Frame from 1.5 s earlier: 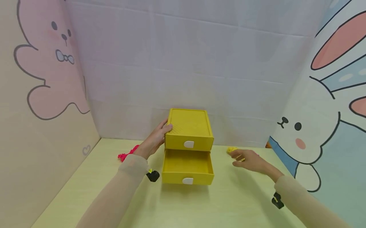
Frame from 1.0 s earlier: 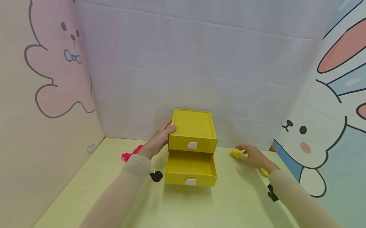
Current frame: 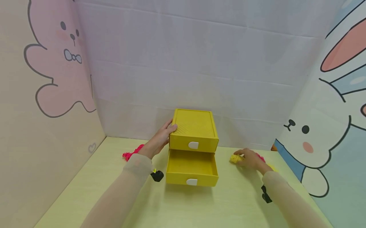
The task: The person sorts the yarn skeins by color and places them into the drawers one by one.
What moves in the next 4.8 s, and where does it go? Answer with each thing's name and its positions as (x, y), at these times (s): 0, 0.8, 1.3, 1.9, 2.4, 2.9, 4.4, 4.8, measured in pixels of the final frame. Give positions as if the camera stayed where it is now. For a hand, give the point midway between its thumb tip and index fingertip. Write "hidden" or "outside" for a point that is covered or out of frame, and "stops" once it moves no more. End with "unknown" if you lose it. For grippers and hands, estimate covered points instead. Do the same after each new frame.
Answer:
oblong yellow yarn skein: (236, 159) (232, 167) (228, 161) (216, 159) (197, 163) (183, 165) (179, 168) (180, 168)
right hand: (235, 160) (230, 167) (224, 162) (213, 160) (192, 163) (178, 166) (180, 165) (190, 164)

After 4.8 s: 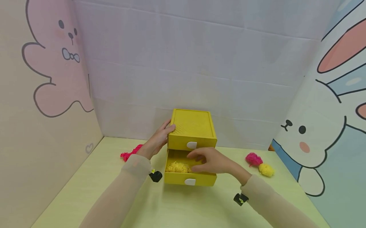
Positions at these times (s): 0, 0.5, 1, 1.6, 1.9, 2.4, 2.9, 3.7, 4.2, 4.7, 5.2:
round yellow yarn skein: (266, 170) (266, 170) (266, 170) (266, 170) (266, 169) (266, 169) (263, 173) (249, 169) (230, 163) (214, 159) (203, 159)
right hand: (189, 164) (209, 166) (237, 173) (263, 169) (264, 169) (263, 169) (259, 174) (244, 171) (227, 164) (211, 161) (199, 161)

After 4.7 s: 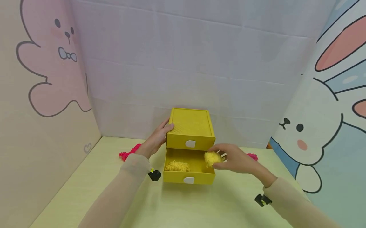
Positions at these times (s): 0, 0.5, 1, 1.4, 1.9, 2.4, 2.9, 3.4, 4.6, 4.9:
round yellow yarn skein: (213, 159) (203, 157) (201, 159) (200, 158) (201, 158) (203, 155) stops
right hand: (210, 160) (198, 160) (196, 162) (194, 163) (196, 163) (213, 155) (220, 167) (211, 184) (185, 178) (185, 175)

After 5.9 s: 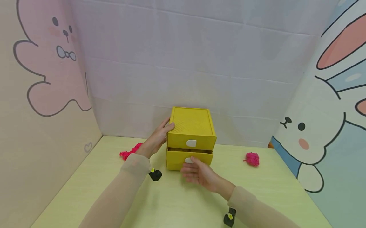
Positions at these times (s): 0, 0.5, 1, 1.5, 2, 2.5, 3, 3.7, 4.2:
yellow drawer with white handle: (178, 167) (178, 167) (178, 167) (178, 167) (178, 167) (178, 167) (178, 167) (178, 167) (190, 166)
right hand: (185, 161) (185, 158) (185, 158) (186, 158) (194, 164) (194, 168) (192, 170) (186, 170) (186, 169)

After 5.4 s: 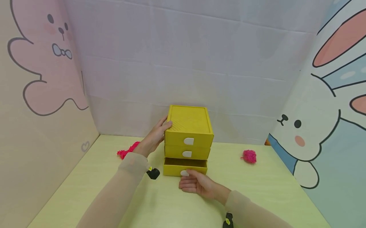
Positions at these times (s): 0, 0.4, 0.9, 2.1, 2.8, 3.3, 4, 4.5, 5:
yellow drawer with white handle: (185, 168) (185, 171) (185, 175) (185, 181) stops
right hand: (183, 175) (183, 179) (183, 186) (183, 198) (184, 202) (207, 203) (238, 171) (246, 159) (245, 157)

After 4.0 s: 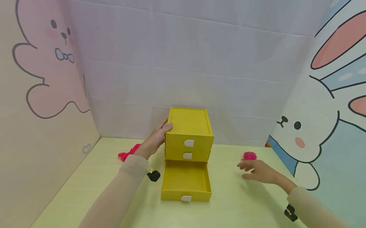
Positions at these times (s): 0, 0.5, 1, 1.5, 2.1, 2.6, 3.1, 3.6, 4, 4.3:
round pink yarn skein: (249, 157) (249, 157) (250, 157) (247, 161) (243, 164) (231, 164) (213, 167) (193, 174) (182, 177) (178, 177)
right hand: (239, 172) (247, 161) (245, 159) (243, 162) (238, 166) (225, 165) (208, 169) (188, 176) (177, 178) (173, 179)

